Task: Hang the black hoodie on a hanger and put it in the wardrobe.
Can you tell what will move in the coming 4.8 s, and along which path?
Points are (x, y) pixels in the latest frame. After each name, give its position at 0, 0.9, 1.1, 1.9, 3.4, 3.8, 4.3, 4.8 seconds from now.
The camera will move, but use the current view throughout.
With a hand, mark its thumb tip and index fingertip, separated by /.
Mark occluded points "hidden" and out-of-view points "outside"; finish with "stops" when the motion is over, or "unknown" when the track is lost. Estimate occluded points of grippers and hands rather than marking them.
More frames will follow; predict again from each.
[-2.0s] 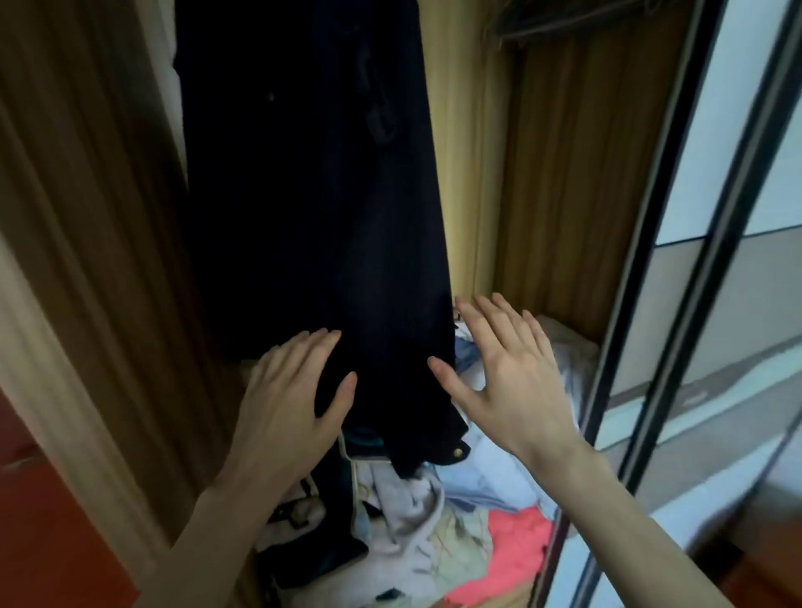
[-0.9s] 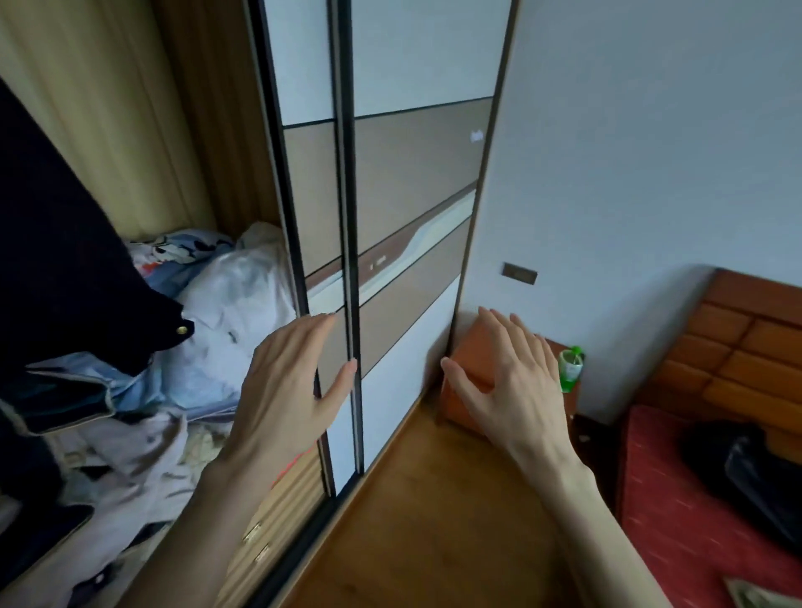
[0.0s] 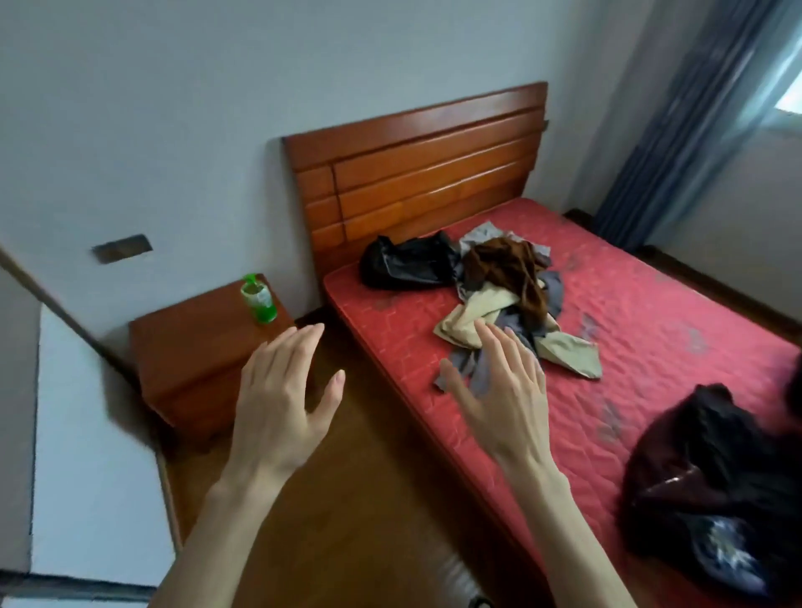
black and maroon zip jacket: (714, 495) (714, 495) (714, 495) (714, 495) (714, 495) (744, 490) (769, 461) (707, 404)
left hand: (339, 372)/(319, 329) (628, 363)/(619, 327) (662, 360)/(652, 325) (714, 356)/(721, 336) (682, 513)/(671, 492) (690, 477)/(691, 475) (702, 443)/(729, 440) (712, 356)/(696, 358)
right hand: (447, 362)/(479, 321) (713, 402)/(769, 396) (752, 401)/outside outside (683, 531)/(708, 532) (689, 521)/(694, 525) (711, 453)/(709, 426) (768, 348)/(771, 347)

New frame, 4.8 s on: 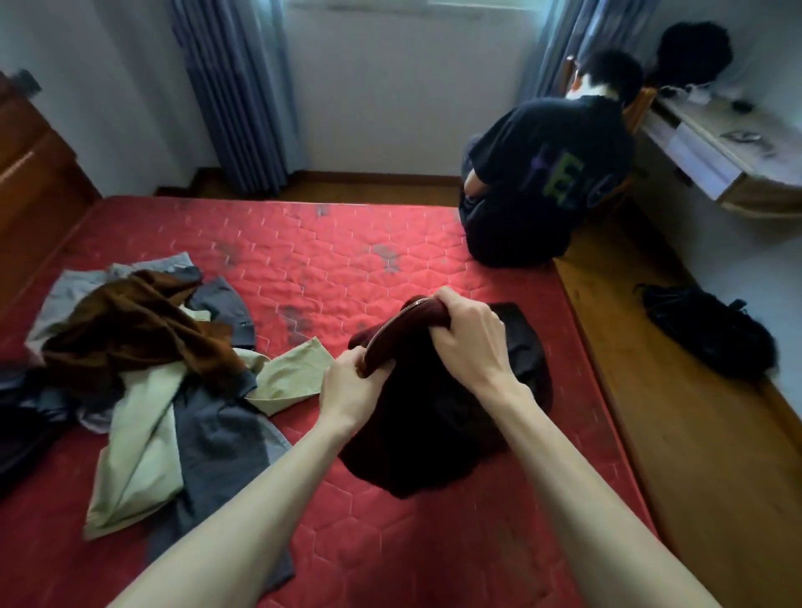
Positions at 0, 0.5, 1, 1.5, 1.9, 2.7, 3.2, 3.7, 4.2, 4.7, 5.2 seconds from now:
black and maroon zip jacket: (432, 404) (413, 359) (363, 419) (422, 375) (416, 341) (419, 441) (518, 469) (488, 427) (427, 501) (431, 517) (430, 526)
left hand: (396, 360)/(383, 372) (389, 255)/(393, 267) (400, 298)/(378, 302) (338, 277)/(363, 268) (420, 142)/(432, 151) (360, 335)/(288, 290) (408, 450)/(409, 460) (328, 313)/(323, 342) (325, 396)/(332, 349) (321, 322)/(329, 313) (330, 352)/(328, 354)
right hand: (435, 322)/(437, 316) (486, 237)/(490, 238) (415, 308)/(410, 311) (476, 240)/(469, 250) (463, 267)/(486, 243) (490, 218)/(474, 230) (646, 241)/(630, 251) (634, 322)/(613, 327) (612, 362)/(652, 351) (575, 417)/(537, 339) (575, 371)/(549, 348)

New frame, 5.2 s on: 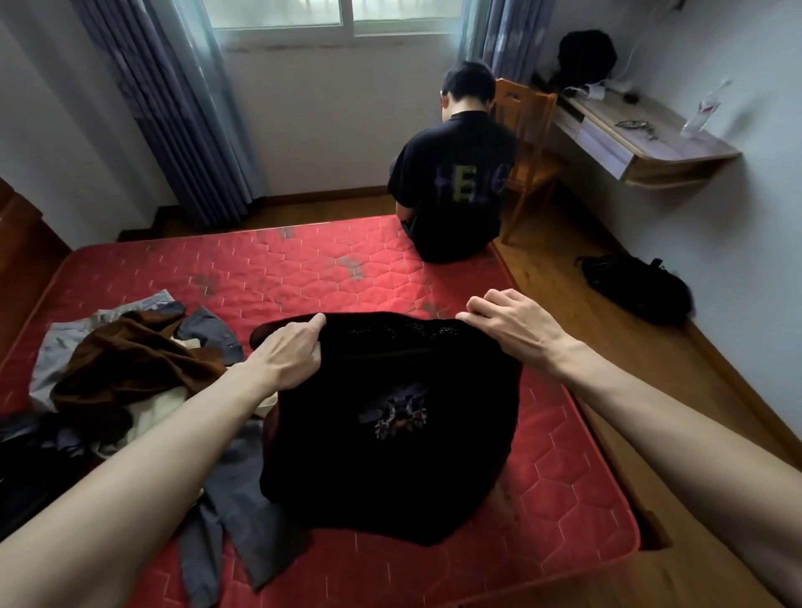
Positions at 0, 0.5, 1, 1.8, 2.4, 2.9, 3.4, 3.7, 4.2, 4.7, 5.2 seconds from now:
black and maroon zip jacket: (391, 424) (404, 415) (428, 403) (622, 532) outside hidden hidden hidden hidden hidden hidden
left hand: (315, 341)/(314, 342) (324, 344)/(332, 308) (340, 304)/(342, 286) (648, 380)/(599, 344) outside unknown
right hand: (483, 327)/(465, 314) (510, 318)/(492, 311) (579, 320)/(562, 313) outside unknown

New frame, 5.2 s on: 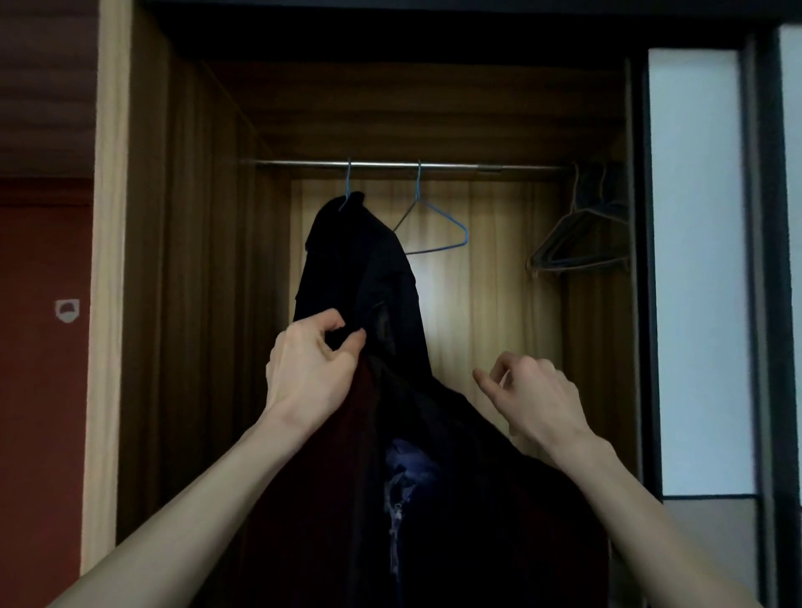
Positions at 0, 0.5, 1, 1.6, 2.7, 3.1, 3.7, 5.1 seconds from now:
black and maroon zip jacket: (407, 495) (371, 430) (364, 398) (347, 427) outside outside outside outside
blue wire hanger: (421, 226) (421, 226) (419, 220) (441, 239) (558, 512) outside outside outside
left hand: (360, 328)/(355, 347) (391, 300)/(382, 309) (396, 279)/(378, 286) (378, 302)/(357, 309) (317, 461)/(291, 477) outside outside outside
right hand: (474, 367)/(492, 386) (449, 225)/(471, 199) (446, 218)/(449, 218) (464, 274)/(458, 285) (537, 466)/(544, 506) outside outside outside

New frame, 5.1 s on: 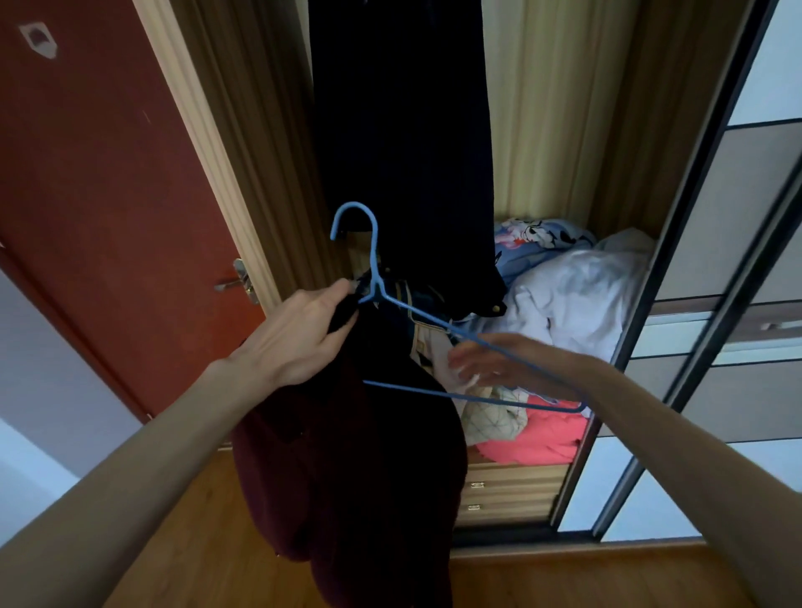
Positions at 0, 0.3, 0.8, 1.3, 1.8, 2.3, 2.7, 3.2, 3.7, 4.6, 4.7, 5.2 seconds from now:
black and maroon zip jacket: (357, 458) (366, 453) (379, 436) (390, 447) (394, 453) (381, 455) (384, 440) (436, 454) (479, 445) (505, 527) (491, 525) (455, 507)
blue wire hanger: (388, 332) (396, 327) (389, 334) (346, 349) (352, 315) (344, 318) (379, 330) (405, 308) (484, 320) (465, 385) (458, 381) (462, 393)
left hand: (359, 310)/(356, 308) (367, 309)/(359, 317) (362, 318)/(348, 322) (323, 332)/(293, 350) (326, 300)/(298, 318) (319, 302)/(293, 331) (354, 312)/(327, 335) (334, 304)/(333, 295) (337, 313)/(330, 346) (448, 366)/(442, 373) (442, 363)/(436, 368) (454, 380)/(446, 378)
right hand: (464, 354)/(448, 360) (419, 449)/(420, 409) (460, 372)/(459, 350) (476, 293)/(470, 270) (498, 296)/(489, 263) (514, 311)/(502, 278) (456, 341)/(461, 314) (472, 307)/(472, 290) (548, 331)/(565, 323) (574, 426)/(577, 375) (586, 443)/(590, 371) (523, 400)/(533, 389)

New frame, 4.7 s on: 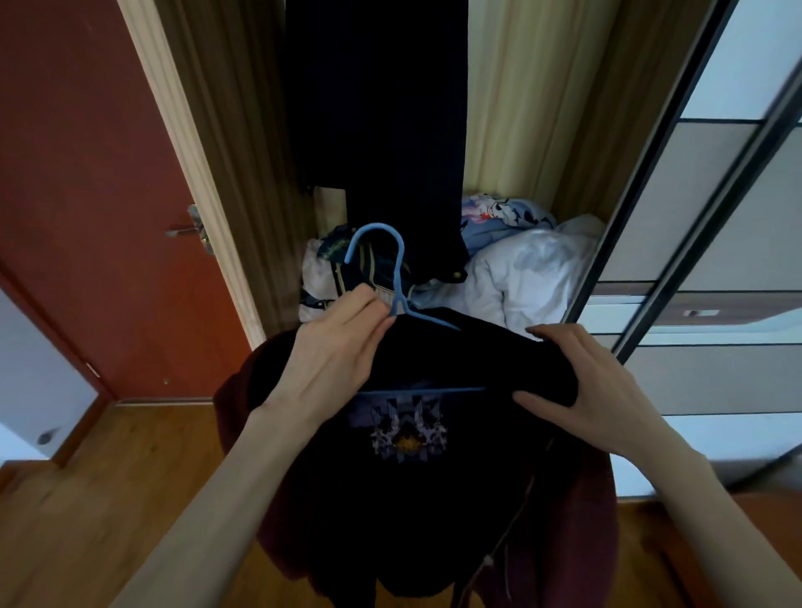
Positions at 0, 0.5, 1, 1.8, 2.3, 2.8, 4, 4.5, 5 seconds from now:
black and maroon zip jacket: (420, 464) (388, 447) (464, 413) (649, 252) (663, 154) (667, 62) outside outside outside
blue wire hanger: (403, 333) (406, 344) (468, 301) (636, 83) outside outside outside outside outside
left hand: (389, 312)/(384, 319) (399, 329)/(392, 329) (432, 284)/(404, 297) (582, 83)/(560, 95) (553, 8)/outside outside outside outside outside
right hand: (514, 396)/(527, 333) (462, 354)/(474, 346) (516, 323)/(536, 325) (734, 115)/(770, 139) outside outside outside outside outside

